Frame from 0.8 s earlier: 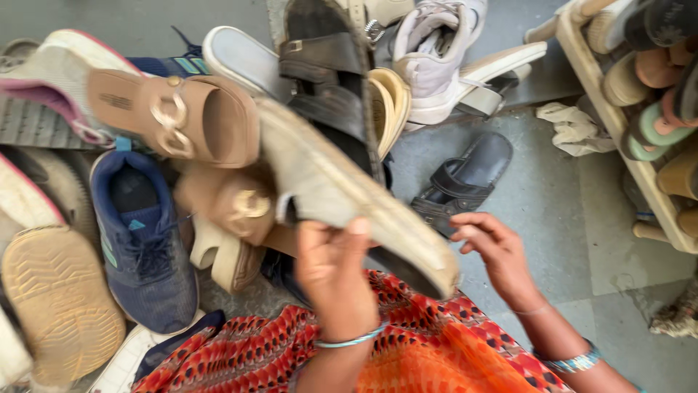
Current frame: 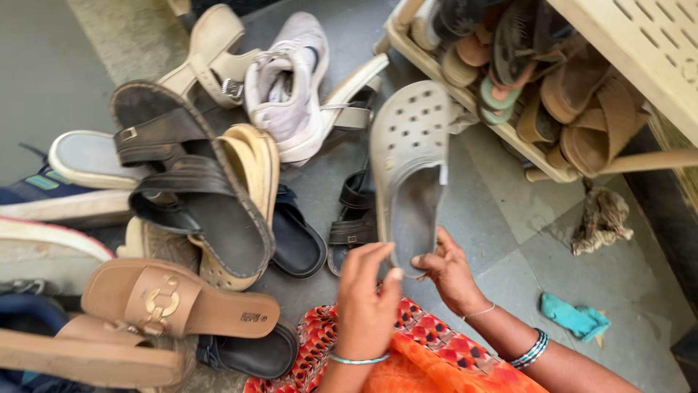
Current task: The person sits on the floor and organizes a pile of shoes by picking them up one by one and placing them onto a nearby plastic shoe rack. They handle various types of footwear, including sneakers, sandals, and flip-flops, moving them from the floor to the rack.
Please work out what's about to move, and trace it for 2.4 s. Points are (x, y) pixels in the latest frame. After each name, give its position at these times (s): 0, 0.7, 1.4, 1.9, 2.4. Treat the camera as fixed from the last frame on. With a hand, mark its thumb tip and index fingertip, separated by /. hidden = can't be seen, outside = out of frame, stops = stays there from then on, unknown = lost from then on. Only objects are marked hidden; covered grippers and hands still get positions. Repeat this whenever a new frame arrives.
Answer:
grey perforated clog: (410, 175) (577, 99) (598, 67) (591, 62) (600, 76)
left hand: (395, 271)/(389, 245) (386, 272)/(379, 251) (386, 276)/(380, 255) (382, 277)/(375, 257) (371, 280)/(365, 261)
right hand: (420, 259)/(418, 234) (557, 169)/(565, 145) (606, 92)/(592, 89) (603, 93)/(586, 99) (615, 115)/(594, 110)

